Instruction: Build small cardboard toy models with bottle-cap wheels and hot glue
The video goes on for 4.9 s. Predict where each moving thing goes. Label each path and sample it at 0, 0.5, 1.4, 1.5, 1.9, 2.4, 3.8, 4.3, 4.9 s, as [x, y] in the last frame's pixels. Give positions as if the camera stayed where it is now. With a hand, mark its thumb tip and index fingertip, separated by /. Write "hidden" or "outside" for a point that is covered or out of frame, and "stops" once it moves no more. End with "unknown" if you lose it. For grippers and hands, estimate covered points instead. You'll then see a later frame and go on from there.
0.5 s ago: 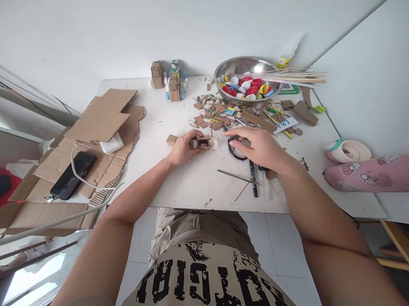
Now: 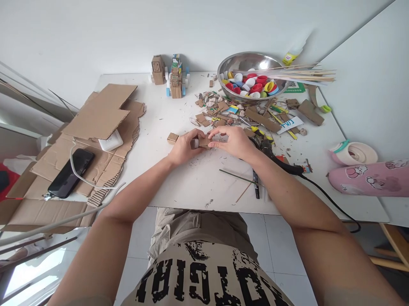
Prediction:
right hand: [203, 145]/[203, 141] [206, 143]/[204, 144] [207, 143]/[204, 149] [207, 143]/[203, 149] [209, 149]/[200, 147] [207, 152]/[200, 146] [206, 150]/[200, 148] [209, 148]/[203, 143] [206, 151]/[202, 149]

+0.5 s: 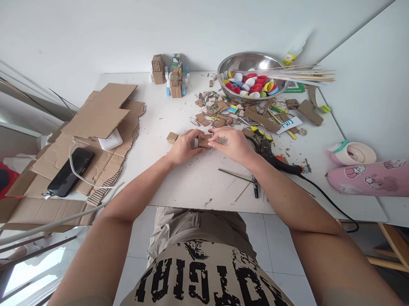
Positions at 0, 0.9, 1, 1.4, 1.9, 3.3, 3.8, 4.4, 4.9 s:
right hand: [205, 142]/[203, 144] [206, 142]/[203, 149] [206, 143]/[202, 148] [208, 148]/[199, 147] [206, 152]/[199, 146] [205, 150]/[199, 147] [208, 148]/[202, 143] [205, 151]/[202, 149] [206, 151]/[199, 144]

